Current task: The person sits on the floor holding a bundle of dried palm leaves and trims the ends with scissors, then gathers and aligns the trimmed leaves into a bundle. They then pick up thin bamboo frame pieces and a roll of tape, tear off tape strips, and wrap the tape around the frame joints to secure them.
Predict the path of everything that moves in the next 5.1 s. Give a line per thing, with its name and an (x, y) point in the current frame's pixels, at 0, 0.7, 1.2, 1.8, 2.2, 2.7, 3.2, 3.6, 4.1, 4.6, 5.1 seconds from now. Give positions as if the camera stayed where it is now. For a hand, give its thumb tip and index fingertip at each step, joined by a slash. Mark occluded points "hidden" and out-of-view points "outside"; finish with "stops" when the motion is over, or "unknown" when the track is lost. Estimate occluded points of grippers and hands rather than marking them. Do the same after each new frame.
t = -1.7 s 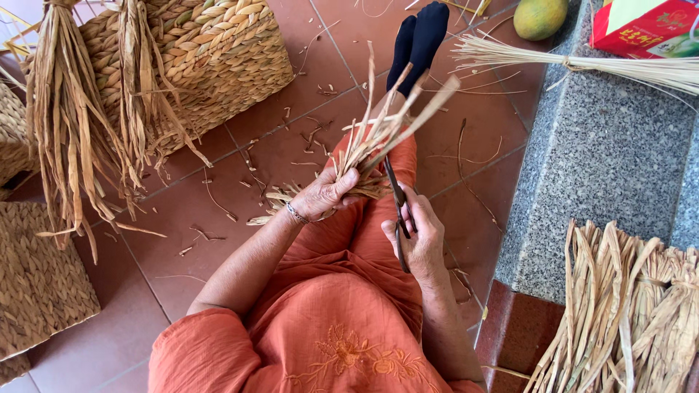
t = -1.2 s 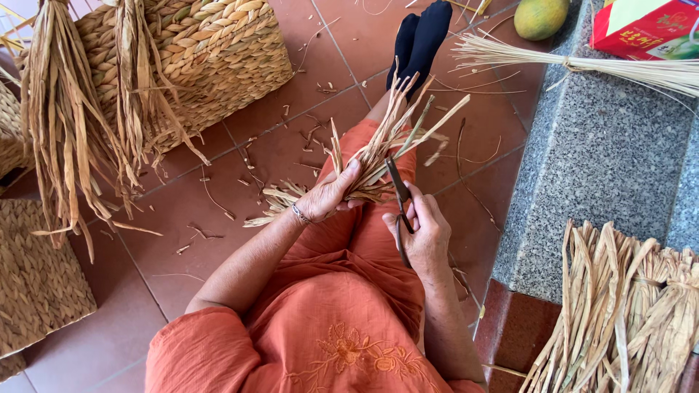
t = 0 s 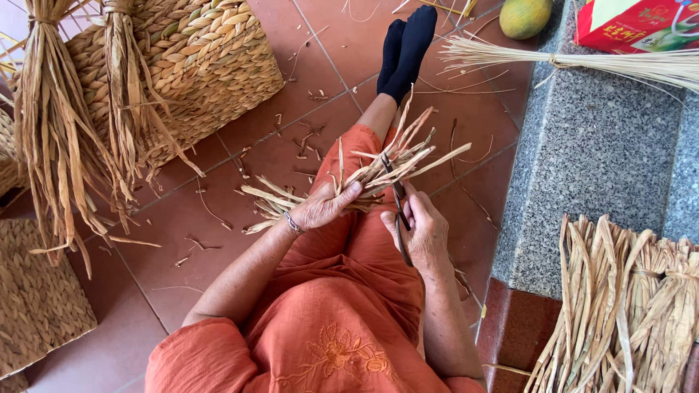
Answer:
bundle of dried palm leaves: (349, 186) (347, 185) (332, 194) (323, 174) (291, 157) (301, 162) (310, 172) (314, 179) (304, 174) (266, 154) (278, 165)
black metal scissors: (398, 201) (428, 198) (432, 207) (458, 198) (443, 207) (393, 198) (406, 193) (409, 187) (420, 188) (422, 200) (380, 212)
left hand: (361, 187)/(378, 175) (357, 191)/(360, 186) (347, 204)/(351, 189) (333, 182)/(338, 177) (308, 163)/(312, 153) (321, 168)/(325, 167) (327, 180)/(336, 176) (329, 192)/(341, 174) (325, 184)/(329, 178) (279, 153)/(282, 149) (293, 168)/(302, 166)
right hand: (382, 211)/(403, 182) (417, 205)/(430, 178) (414, 209)/(430, 180) (467, 202)/(444, 180) (457, 220)/(424, 190) (373, 216)/(393, 168) (394, 195)/(398, 171) (407, 193)/(396, 167) (425, 187)/(399, 180) (449, 206)/(399, 183) (387, 214)/(364, 200)

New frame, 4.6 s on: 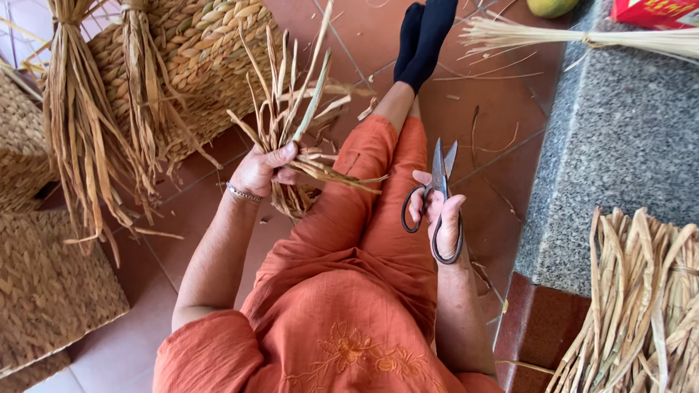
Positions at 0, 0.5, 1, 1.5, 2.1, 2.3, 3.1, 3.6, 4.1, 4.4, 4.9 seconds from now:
bundle of dried palm leaves: (280, 147) (292, 158) (305, 165) (322, 149) (343, 159) (345, 161) (353, 166) (349, 162) (325, 127) (297, 110) (302, 115)
black metal scissors: (438, 193) (394, 206) (390, 192) (428, 194) (412, 193) (413, 193) (421, 193) (401, 215) (449, 206) (421, 218) (393, 203)
left hand: (292, 146)/(295, 142) (306, 161)/(315, 159) (319, 170)/(324, 172) (343, 155)/(338, 163) (361, 169)/(366, 159) (363, 172)/(367, 161) (371, 177)/(376, 171) (372, 169)/(371, 153) (347, 143)/(351, 137) (323, 113)/(324, 113) (322, 113)/(323, 116)
right hand: (466, 200)/(415, 175) (401, 208)/(378, 193) (409, 182)/(366, 184) (440, 194)/(413, 175) (396, 195)/(412, 166) (398, 193)/(410, 168) (412, 192)/(410, 174) (381, 228)/(398, 188) (449, 206)/(434, 190) (421, 216)/(407, 203) (415, 199)/(370, 198)

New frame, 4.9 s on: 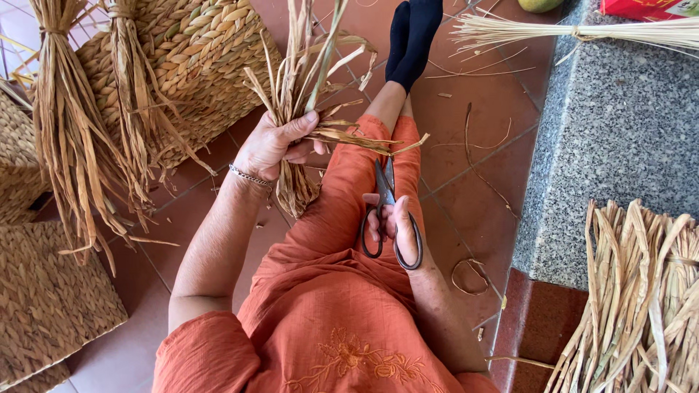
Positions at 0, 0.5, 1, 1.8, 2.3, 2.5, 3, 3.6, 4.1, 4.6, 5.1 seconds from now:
bundle of dried palm leaves: (293, 118) (291, 126) (287, 128) (304, 128) (302, 139) (301, 140) (304, 145) (303, 116) (313, 115) (271, 99) (306, 116)
black metal scissors: (388, 203) (396, 199) (397, 204) (408, 196) (413, 197) (406, 198) (410, 203) (394, 179) (377, 168) (412, 185) (505, 252)
left hand: (312, 115)/(314, 118) (313, 128)/(315, 131) (303, 127)/(308, 132) (325, 131)/(327, 132) (323, 147)/(326, 146) (323, 149)/(325, 145) (324, 154)/(328, 151) (326, 117)/(326, 119) (337, 118)/(338, 123) (298, 95)/(296, 100) (335, 133)/(338, 104)
right hand: (409, 198)/(364, 198) (427, 189)/(369, 191) (430, 197)/(368, 196) (439, 192)/(380, 187) (437, 201)/(392, 209) (422, 206)/(390, 185) (424, 202)/(386, 203) (369, 194)/(403, 157) (360, 168)/(386, 144) (399, 173)/(414, 180) (489, 253)/(511, 246)

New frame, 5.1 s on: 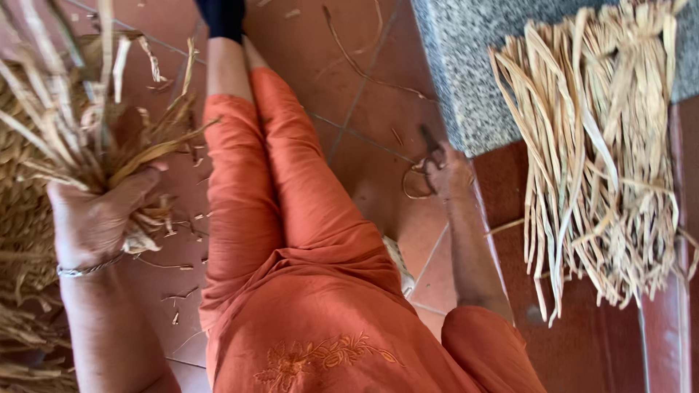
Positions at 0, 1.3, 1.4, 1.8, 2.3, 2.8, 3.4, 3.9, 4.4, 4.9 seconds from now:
bundle of dried palm leaves: (100, 180) (169, 107) (202, 91) (308, 119) (316, 105) (320, 122) (289, 140) (287, 150) (293, 136) (311, 147)
black metal scissors: (434, 151) (500, 140) stops
thin brown tying strand: (417, 181) (417, 181) (417, 181) (417, 181) (417, 181) (417, 181) (417, 181) (425, 173) (335, 168) (317, 171)
left hand: (154, 172)/(130, 138) (207, 111)/(207, 86) (248, 96)/(245, 81) (262, 130)/(264, 100) (300, 193)/(304, 185) (283, 205)/(284, 207) (271, 167)/(276, 181) (286, 187)/(281, 190) (303, 172)/(298, 181) (320, 183)/(316, 175)
right hand: (423, 157)/(439, 137) (266, 218)/(257, 139) (232, 219)/(225, 140) (297, 109)/(289, 110) (304, 90)/(300, 101) (336, 49)/(335, 63) (409, 166)/(417, 165) (408, 170)/(411, 161) (337, 167)/(334, 165) (316, 172)/(311, 165)

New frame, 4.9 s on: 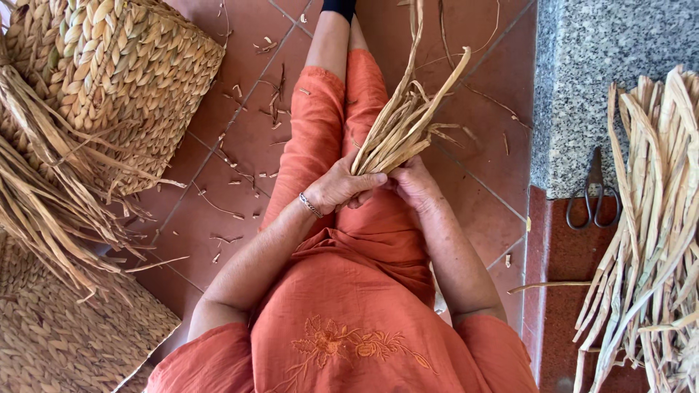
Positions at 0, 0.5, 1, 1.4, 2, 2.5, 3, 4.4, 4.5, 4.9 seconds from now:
bundle of dried palm leaves: (388, 140) (382, 142) (388, 152) (380, 163) (381, 141) (378, 147) (358, 139) (384, 138) stops
thin brown tying strand: (385, 165) (365, 162) (344, 160) (341, 156) (347, 162) (345, 167) (337, 164) (359, 168) (358, 167) (355, 173)
left hand: (385, 178)/(383, 169) (372, 183)/(348, 156) (357, 182)/(352, 172) (351, 170)/(350, 168) (341, 151)/(352, 164) (339, 152)/(350, 161) (333, 153)/(326, 148) (373, 171)/(368, 147) (370, 170)/(366, 148) (371, 170)/(371, 158)
right hand: (382, 166)/(379, 157) (374, 184)/(378, 178) (354, 163)/(358, 159) (350, 140)/(347, 128) (363, 174)/(359, 163) (352, 171)/(343, 140) (358, 190)/(358, 178) (376, 157)/(388, 147) (377, 157)/(383, 152) (371, 169)/(371, 161)

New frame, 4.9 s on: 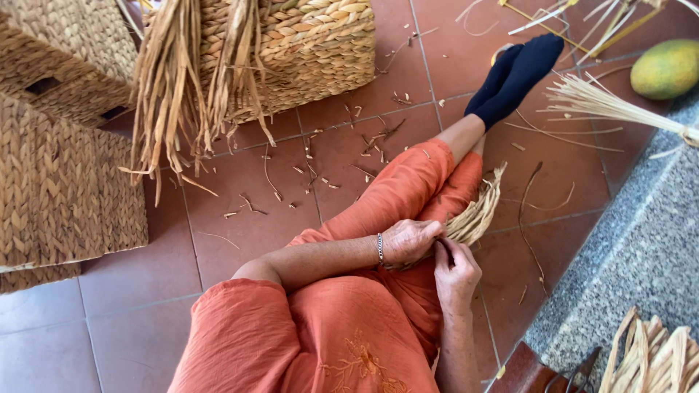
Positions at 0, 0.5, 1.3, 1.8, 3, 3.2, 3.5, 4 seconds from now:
bundle of dried palm leaves: (464, 227) (459, 228) (444, 229) (450, 223) (448, 234) (452, 228) (448, 223) (443, 227)
thin brown tying strand: (439, 239) (435, 243) (420, 242) (429, 236) (445, 224) (450, 217) (444, 206) (441, 205)
left hand: (432, 242)/(440, 234) (428, 247)/(435, 239) (410, 229)/(408, 227) (425, 245)/(426, 217) (448, 196)/(469, 159) (434, 217)/(429, 137) (438, 189)/(464, 182) (428, 188)/(468, 175)
right hand: (441, 242)/(445, 237) (439, 243)/(437, 250) (436, 245)/(438, 251) (446, 240)/(449, 240) (435, 233)/(438, 227) (435, 227)/(445, 218) (433, 223)/(466, 213) (447, 233)/(464, 235)

